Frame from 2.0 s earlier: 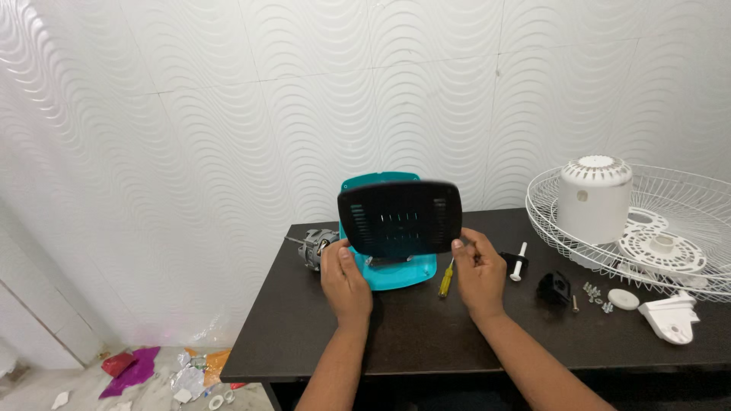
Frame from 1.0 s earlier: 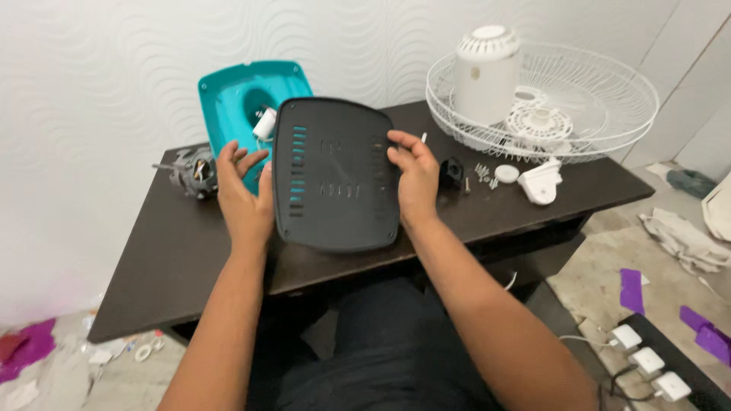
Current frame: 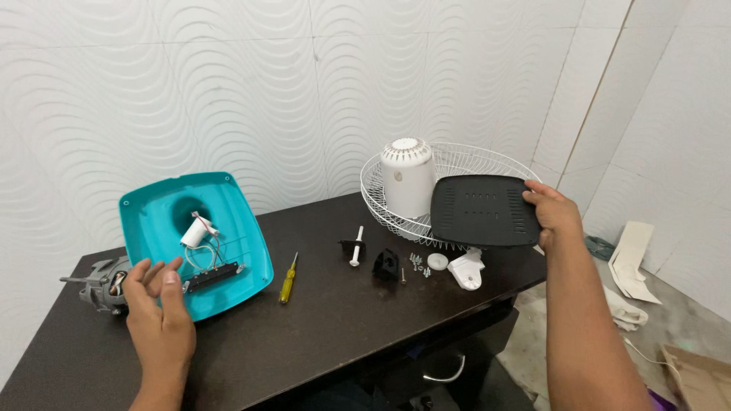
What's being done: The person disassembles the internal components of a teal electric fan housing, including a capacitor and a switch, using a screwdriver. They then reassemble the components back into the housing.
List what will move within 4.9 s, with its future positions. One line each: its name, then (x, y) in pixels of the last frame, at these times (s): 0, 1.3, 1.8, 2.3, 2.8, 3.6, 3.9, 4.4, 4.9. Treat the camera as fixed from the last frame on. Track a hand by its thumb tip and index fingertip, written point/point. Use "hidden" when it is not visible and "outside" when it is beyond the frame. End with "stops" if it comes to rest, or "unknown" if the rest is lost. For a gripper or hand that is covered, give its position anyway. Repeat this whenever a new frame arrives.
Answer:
black vented base cover: (484, 210) (425, 224) stops
teal fan housing: (196, 243) (196, 243) (182, 250) (175, 254) (195, 247) (215, 257) (218, 254) (217, 253) (219, 248)
yellow screwdriver: (288, 281) (288, 281) (288, 281) (294, 281) (293, 258) (271, 293) (262, 302) (259, 300) (251, 299)
left hand: (169, 275)/(148, 262) (182, 283)/(171, 275) (173, 296)/(176, 278) (152, 295)/(133, 282) (183, 299)/(153, 274) (219, 298)/(215, 274) (219, 294)/(216, 274) (223, 293)/(220, 278) (220, 287)/(220, 273)
right hand: (528, 195)/(525, 187) (464, 203)/(463, 201) (268, 295)/(282, 261) (299, 282)/(304, 267) (302, 253)/(301, 253) (262, 289)/(276, 287) (252, 303)/(268, 295) (246, 305)/(266, 294) (234, 308)/(265, 292)

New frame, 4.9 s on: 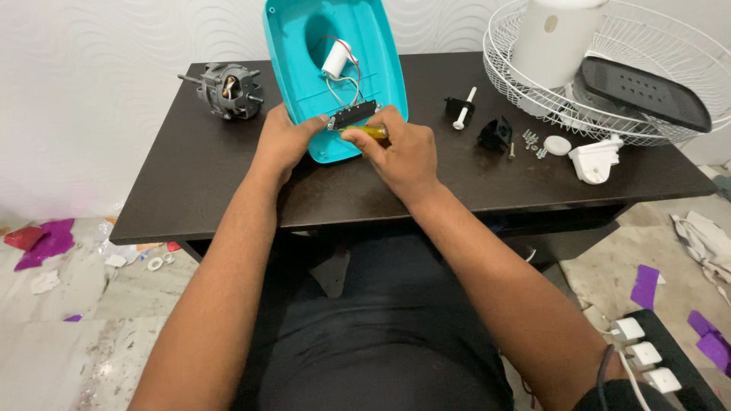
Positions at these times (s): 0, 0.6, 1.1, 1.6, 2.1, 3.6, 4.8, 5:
yellow screwdriver: (361, 132) (369, 131) (368, 134) (366, 136) (361, 141) (373, 135) (370, 145) (372, 147)
left hand: (323, 121)/(322, 108) (325, 124)/(324, 112) (327, 125)/(325, 113) (326, 125)/(325, 114) (327, 128)/(324, 114) (313, 138)/(310, 105) (312, 136)/(308, 100) (313, 136)/(310, 98)
right hand: (344, 136)/(373, 130) (355, 133)/(379, 134) (352, 139)/(377, 136) (349, 140)/(375, 138) (351, 144)/(367, 135) (363, 130)/(374, 137) (358, 150)/(360, 139) (358, 150)/(355, 140)

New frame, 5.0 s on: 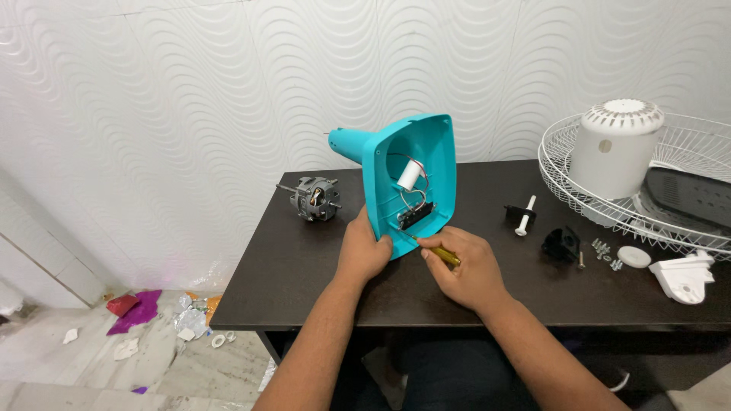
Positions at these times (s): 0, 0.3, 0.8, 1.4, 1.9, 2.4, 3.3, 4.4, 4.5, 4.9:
left hand: (382, 234)/(381, 203) (382, 235)/(380, 203) (381, 233)/(379, 204) (397, 235)/(379, 201) (397, 234)/(379, 205) (394, 231)/(376, 206) stops

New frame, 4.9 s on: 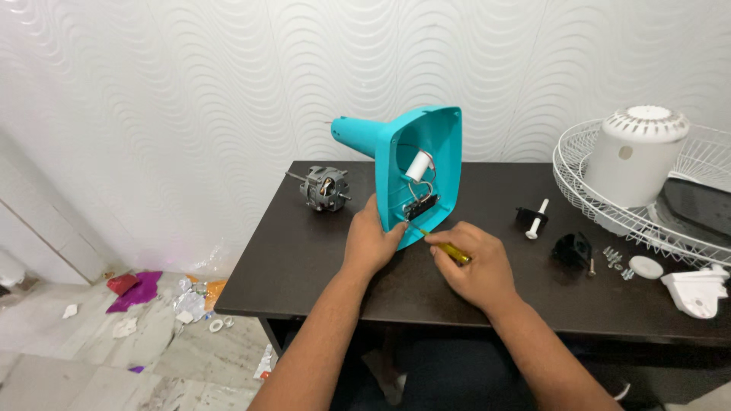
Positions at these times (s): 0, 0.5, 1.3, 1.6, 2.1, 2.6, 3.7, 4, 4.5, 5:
yellow screwdriver: (444, 245) (445, 244) (450, 230) (445, 223) (418, 202) (420, 201) (416, 205) (425, 205) (424, 200) (524, 193)
right hand: (432, 250)/(431, 238) (435, 247)/(435, 239) (438, 235)/(434, 220) (425, 233)/(424, 225) (410, 230)/(410, 217) (410, 229)/(412, 221) (411, 232)/(417, 228) (411, 232)/(417, 222) (412, 230)/(418, 223) (483, 208)/(491, 211)

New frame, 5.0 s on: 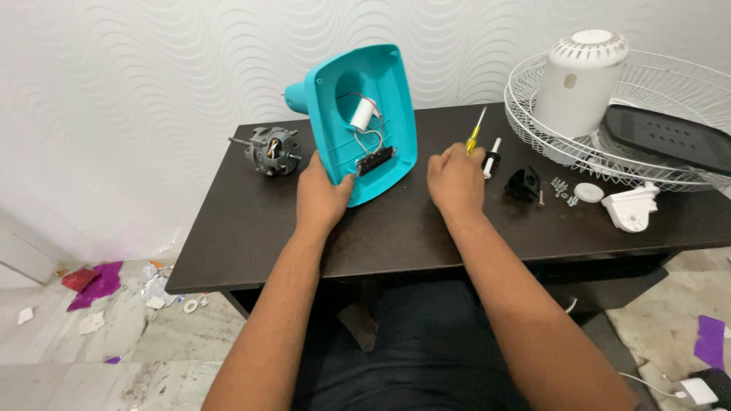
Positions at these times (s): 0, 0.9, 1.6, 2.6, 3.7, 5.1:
yellow screwdriver: (473, 137) (443, 175) (443, 175) (443, 175) (443, 175) (431, 177)
small silver screw: hidden hidden (596, 198) (578, 206) (581, 207) hidden
left hand: (350, 176)/(332, 155) (350, 177)/(329, 153) (351, 173)/(329, 154) (355, 177)/(333, 157) (353, 177)/(331, 157) (330, 169)/(322, 146)
right hand: (434, 157)/(443, 159) (459, 184)/(464, 189) (599, 204)/(606, 194) (583, 207)/(589, 200) (582, 222)/(584, 212) (439, 187)/(450, 183)

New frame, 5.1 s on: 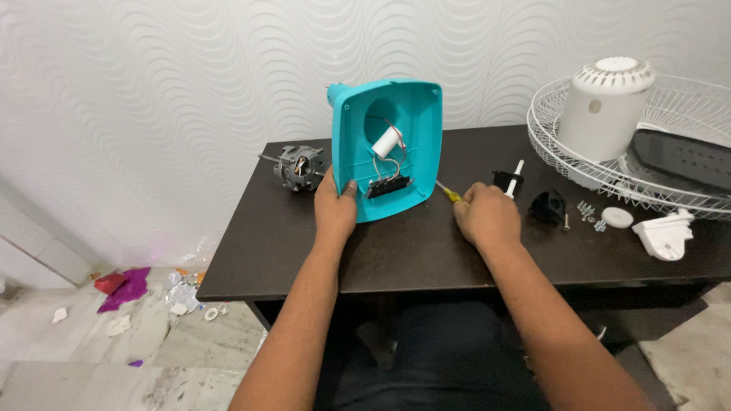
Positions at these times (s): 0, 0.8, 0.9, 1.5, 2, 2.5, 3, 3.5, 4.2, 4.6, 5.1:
left hand: (352, 184)/(345, 161) (366, 172)/(355, 173) (375, 178)/(359, 174) (380, 187)/(356, 169) (384, 193)/(356, 166) (384, 196)/(359, 161) (385, 195)/(363, 164) stops
right hand: (459, 204)/(471, 201) (443, 192)/(448, 193) (445, 190)/(450, 194) (444, 187)/(448, 196) (442, 189)/(443, 196) (443, 193)/(443, 193) (448, 189)/(448, 191) (443, 192)/(444, 198) (442, 198)/(443, 191) (443, 196)/(443, 199) (443, 195)/(443, 197)

